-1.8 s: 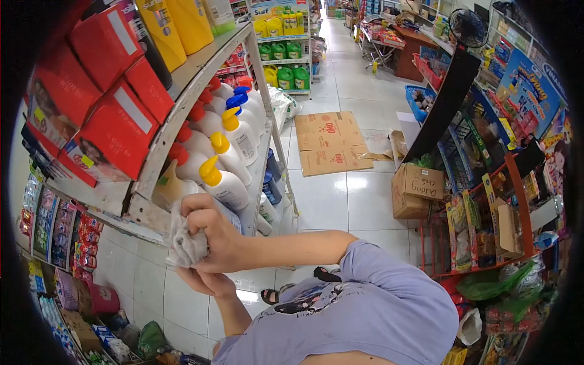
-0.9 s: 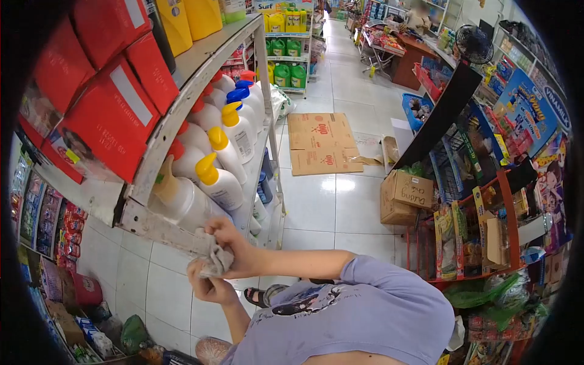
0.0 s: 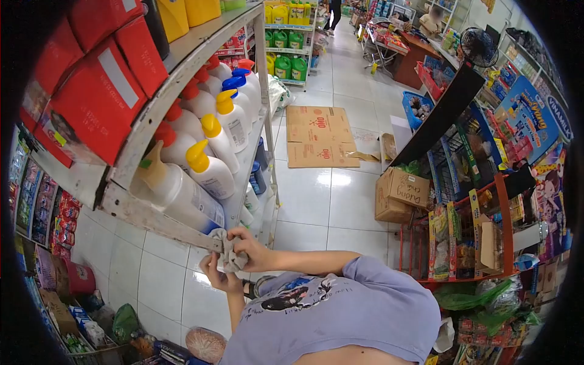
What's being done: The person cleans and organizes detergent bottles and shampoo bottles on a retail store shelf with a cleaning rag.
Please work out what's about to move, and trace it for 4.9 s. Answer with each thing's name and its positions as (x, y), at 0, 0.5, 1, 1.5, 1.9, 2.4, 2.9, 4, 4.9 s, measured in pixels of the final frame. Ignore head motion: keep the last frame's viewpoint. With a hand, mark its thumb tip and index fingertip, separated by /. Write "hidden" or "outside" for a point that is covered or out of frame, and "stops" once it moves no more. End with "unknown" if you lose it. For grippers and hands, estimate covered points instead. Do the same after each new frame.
grey cleaning rag: (228, 253) (129, 222) (211, 69) (248, 25) (260, 15) (240, 25) (216, 53) (263, 0) (271, 9)
left hand: (224, 263)/(216, 254) (191, 254)/(165, 235) (192, 259)/(162, 235) (197, 252)/(162, 236) (200, 255)/(162, 239) (195, 254)/(160, 240) (190, 256)/(159, 240) (188, 267)/(160, 250) (192, 266)/(166, 247)
right hand: (230, 267)/(237, 250) (145, 246)/(140, 254) (207, 69)/(210, 53) (253, 29)/(249, 14) (264, 20)/(263, 7) (246, 33)/(243, 16) (223, 57)/(218, 38) (263, 6)/outside (269, 10)/(273, 6)

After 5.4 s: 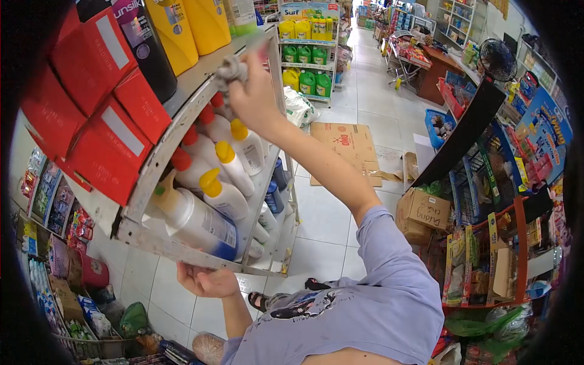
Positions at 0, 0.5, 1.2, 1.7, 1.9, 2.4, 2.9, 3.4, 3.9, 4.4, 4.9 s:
grey cleaning rag: (231, 72) (173, 144) (165, 198) (215, 86) (197, 131) (240, 67) (180, 190) (213, 98) (223, 83) (235, 66) (217, 101)
left hand: (197, 274)/(174, 258) (201, 268)/(177, 256) (204, 266)/(185, 243) (208, 269)/(187, 243) (218, 270)/(189, 243) (213, 268)/(190, 248) (211, 270)/(191, 247) (211, 269)/(190, 247) (208, 267)/(183, 248) (207, 266)/(185, 250) (207, 268)/(177, 252)
right hand: (238, 79)/(238, 65) (188, 156)/(178, 126) (169, 193)/(150, 182) (220, 90)/(210, 72) (196, 135)/(190, 116) (240, 72)/(235, 60) (174, 182)/(170, 169) (215, 100)/(208, 85) (225, 97)/(224, 74) (238, 70)/(236, 56) (221, 106)/(215, 85)

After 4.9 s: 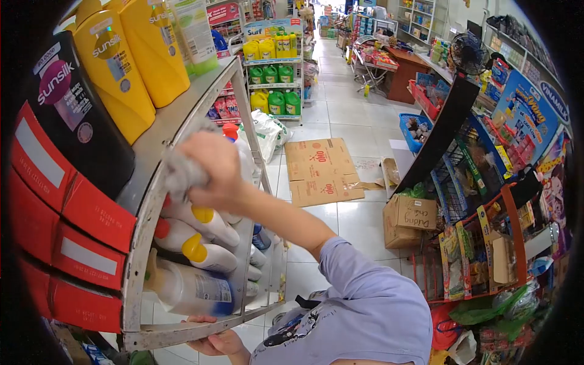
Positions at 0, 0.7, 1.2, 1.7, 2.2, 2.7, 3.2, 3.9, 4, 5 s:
grey cleaning rag: (182, 174) (206, 120) (201, 132) (182, 156) (164, 291) (163, 202) (177, 360) (139, 348) (135, 348) (229, 327)
left hand: (211, 335)/(177, 322) (207, 335)/(178, 324) (208, 333)/(181, 322) (208, 333)/(184, 320) (212, 333)/(188, 316) (220, 332)/(198, 311) (208, 350)/(192, 312) (215, 340)/(204, 319) (215, 344)/(207, 322) (216, 364)/(195, 352)
right hand: (187, 177)/(176, 156) (211, 123)/(204, 105) (202, 137)/(195, 122) (184, 159)/(175, 142) (162, 287)/(150, 278) (155, 203)/(149, 191) (172, 352)/(176, 361) (143, 339)/(128, 349) (141, 341)/(127, 353) (229, 329)/(232, 330)

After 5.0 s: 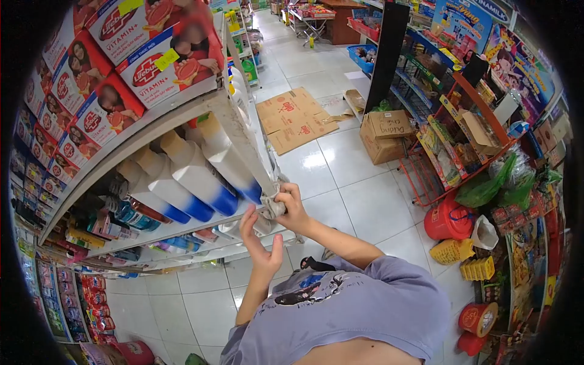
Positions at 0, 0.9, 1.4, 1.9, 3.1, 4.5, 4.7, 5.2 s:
grey cleaning rag: (273, 203) (288, 184) (291, 183) (272, 166) (252, 91) (284, 199) (292, 216) (291, 216)
left hand: (277, 234)/(253, 215) (276, 179)/(267, 171) (272, 183)/(277, 178) (278, 182)/(277, 179) (268, 170)/(266, 170) (269, 188)/(270, 193) (275, 181)/(274, 184) (271, 177)/(270, 175)
right hand: (273, 210)/(277, 198) (280, 180)/(283, 176) (293, 178)/(290, 176) (273, 164)/(272, 157) (255, 83)/(253, 84) (287, 205)/(288, 199) (292, 213)/(292, 212) (290, 211)/(291, 209)

